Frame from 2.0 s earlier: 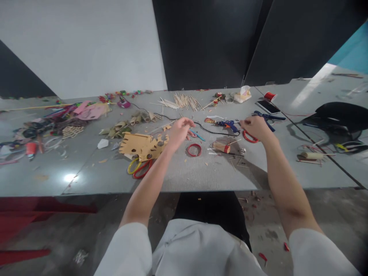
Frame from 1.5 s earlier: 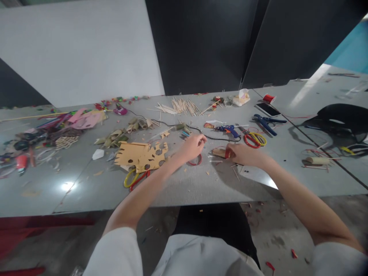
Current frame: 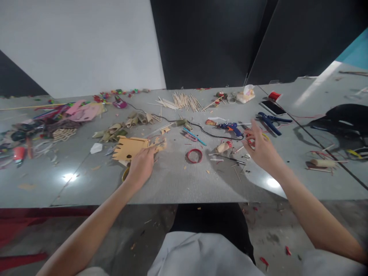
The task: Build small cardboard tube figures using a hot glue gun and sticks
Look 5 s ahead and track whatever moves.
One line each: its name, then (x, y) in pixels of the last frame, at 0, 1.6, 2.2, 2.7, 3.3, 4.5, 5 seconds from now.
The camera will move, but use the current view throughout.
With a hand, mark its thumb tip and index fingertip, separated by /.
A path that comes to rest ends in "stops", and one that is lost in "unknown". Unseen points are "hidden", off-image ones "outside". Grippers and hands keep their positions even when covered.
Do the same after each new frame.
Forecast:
cardboard scrap with round holes: (155, 145) (189, 162) (193, 174) (194, 177) (198, 176) stops
slim metal craft knife: (230, 159) (230, 159) (229, 157) (243, 155) (232, 173) (217, 176) (215, 178)
left hand: (151, 155)/(158, 147) (180, 174)/(190, 162) (206, 191)/(206, 181) (205, 184)/(204, 185) (196, 184)/(201, 183) (202, 185)/(201, 178) (202, 186)/(202, 177)
right hand: (243, 142)/(250, 120) (253, 48)/(250, 57) (233, 159)/(233, 160) (247, 159)/(245, 157) (234, 179)/(232, 172) (222, 182)/(214, 175) (219, 185)/(215, 182)

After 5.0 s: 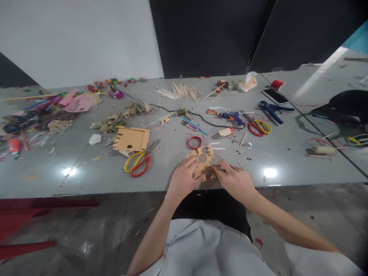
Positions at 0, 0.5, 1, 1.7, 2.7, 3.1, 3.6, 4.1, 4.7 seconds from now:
slim metal craft knife: (216, 166) (215, 168) (214, 169) (216, 169) (221, 162) (218, 161) stops
right hand: (220, 172)/(216, 170) (221, 174)/(214, 169) (221, 176)/(214, 170) (227, 171)/(219, 169) (228, 165)/(221, 165) (223, 166)/(216, 166) stops

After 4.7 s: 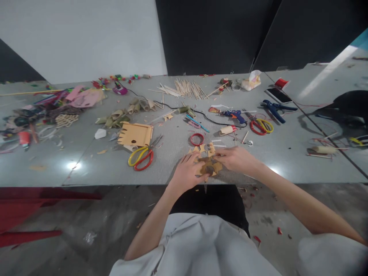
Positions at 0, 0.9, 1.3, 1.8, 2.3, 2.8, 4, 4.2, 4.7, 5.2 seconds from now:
slim metal craft knife: (218, 156) (219, 157) (220, 160) (221, 156) (217, 158) (214, 159) (210, 156) (208, 156) (215, 159) (214, 162)
left hand: (207, 174)/(206, 165) (207, 175)/(206, 165) (209, 174)/(207, 163) (207, 174)/(206, 159) (208, 175)/(205, 159) (207, 174)/(205, 160) (208, 175)/(204, 158) (209, 175)/(203, 158) (208, 175)/(205, 158) (207, 173)/(206, 160)
right hand: (222, 160)/(215, 160) (225, 161)/(221, 162) (228, 164)/(224, 164) (228, 158)/(223, 157) (213, 162)/(216, 163) (211, 163)/(218, 165) (207, 162)/(213, 164) (203, 160)/(212, 163) (220, 161)/(220, 161) (223, 166)/(221, 167)

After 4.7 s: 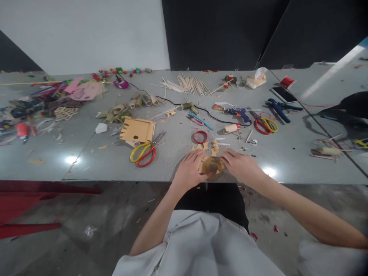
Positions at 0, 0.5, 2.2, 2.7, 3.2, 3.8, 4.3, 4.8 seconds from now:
slim metal craft knife: (219, 157) (218, 161) (225, 160) (223, 156) (221, 152) (222, 149) stops
right hand: (223, 160)/(223, 160) (226, 165)/(224, 166) (231, 161)/(230, 162) unknown

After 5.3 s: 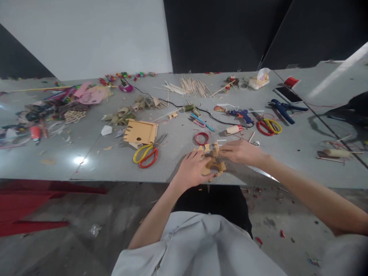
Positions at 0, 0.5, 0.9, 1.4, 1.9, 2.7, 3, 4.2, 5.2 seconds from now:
slim metal craft knife: (224, 150) (226, 151) (224, 155) (224, 162) (233, 158) (220, 155) (223, 155) (224, 162) (217, 154)
right hand: (226, 155)/(219, 156) (228, 155)/(221, 157) (232, 158)/(228, 160) (233, 166)/(231, 168) (224, 159)/(233, 167) (216, 158)/(224, 164) (217, 157)/(226, 165) (215, 162)/(214, 159) (214, 159)/(219, 162)

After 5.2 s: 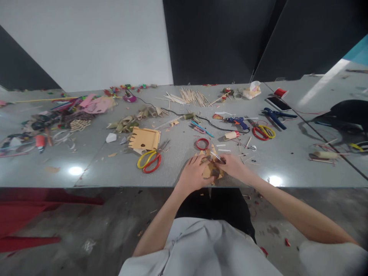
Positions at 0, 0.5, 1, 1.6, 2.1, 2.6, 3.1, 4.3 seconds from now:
cardboard scrap with round holes: (210, 167) (211, 167) (211, 167) (211, 167) (211, 167) (210, 164) (184, 156) (177, 156)
slim metal craft knife: (218, 158) (218, 158) (218, 158) (219, 159) (224, 160) (244, 158) (277, 146) hidden
red tape ring: (202, 144) (202, 144) (202, 144) (202, 144) (202, 144) (202, 144) (195, 137) (193, 133)
left hand: (214, 177)/(212, 161) (214, 177)/(211, 163) (214, 177)/(212, 161) (215, 177)/(212, 162) (209, 168)/(210, 160) (206, 164)/(208, 165) (184, 149)/(184, 151) (208, 133)/(213, 129)
right hand: (215, 163)/(220, 166) (216, 163)/(222, 166) (217, 167)/(220, 166) (218, 162)/(222, 167) (220, 162)/(222, 167) (233, 161)/(236, 165) (261, 149)/(261, 150) (230, 134)/(229, 130)

